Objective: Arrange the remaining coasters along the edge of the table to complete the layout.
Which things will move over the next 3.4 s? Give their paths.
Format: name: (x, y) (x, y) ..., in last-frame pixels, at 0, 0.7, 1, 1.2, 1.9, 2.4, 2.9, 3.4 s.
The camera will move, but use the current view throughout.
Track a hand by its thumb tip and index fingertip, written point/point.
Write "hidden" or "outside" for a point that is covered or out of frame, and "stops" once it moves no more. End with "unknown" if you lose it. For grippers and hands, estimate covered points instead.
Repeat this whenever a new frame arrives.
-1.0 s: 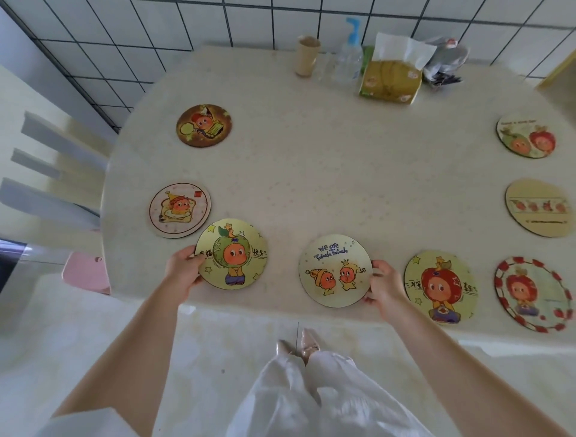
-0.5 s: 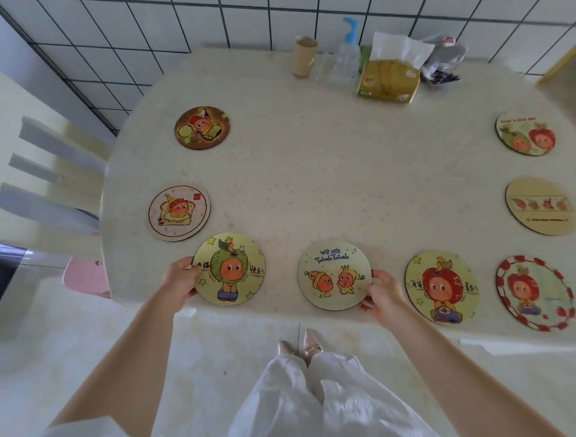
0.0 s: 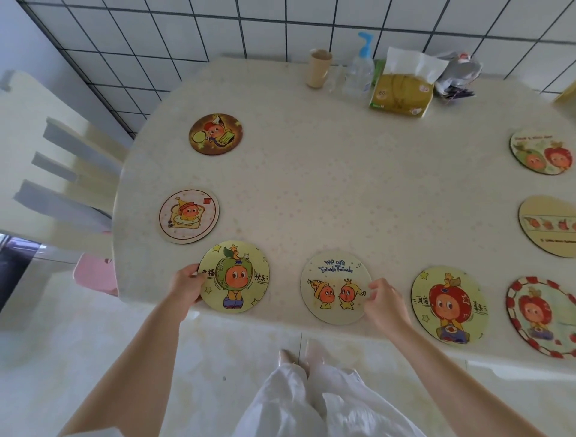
yellow-green coaster with green-hooded character: (234, 277) (243, 276) (249, 279) (250, 280) (252, 292) (252, 292) (252, 292) hidden
pale Twinkle Twinkle coaster with two characters: (337, 287) (350, 286) (350, 286) (350, 286) (350, 286) (350, 286) (350, 286) hidden
pink-white coaster with toast cartoon: (188, 215) (188, 215) (188, 215) (188, 215) (189, 217) (200, 191) stops
left hand: (203, 276)/(208, 268) (202, 276)/(208, 271) (202, 271)/(205, 271) (195, 261)/(197, 258) (160, 212)/(160, 205) (176, 186)/(177, 181) (186, 153)/(189, 151) (196, 140)/(189, 135)
right hand: (369, 301)/(370, 288) (264, 271)/(258, 269) (262, 278)/(258, 274) (270, 275)/(272, 266) (216, 213)/(220, 213) (225, 187)/(224, 186) (244, 130)/(242, 131) (233, 114)/(235, 122)

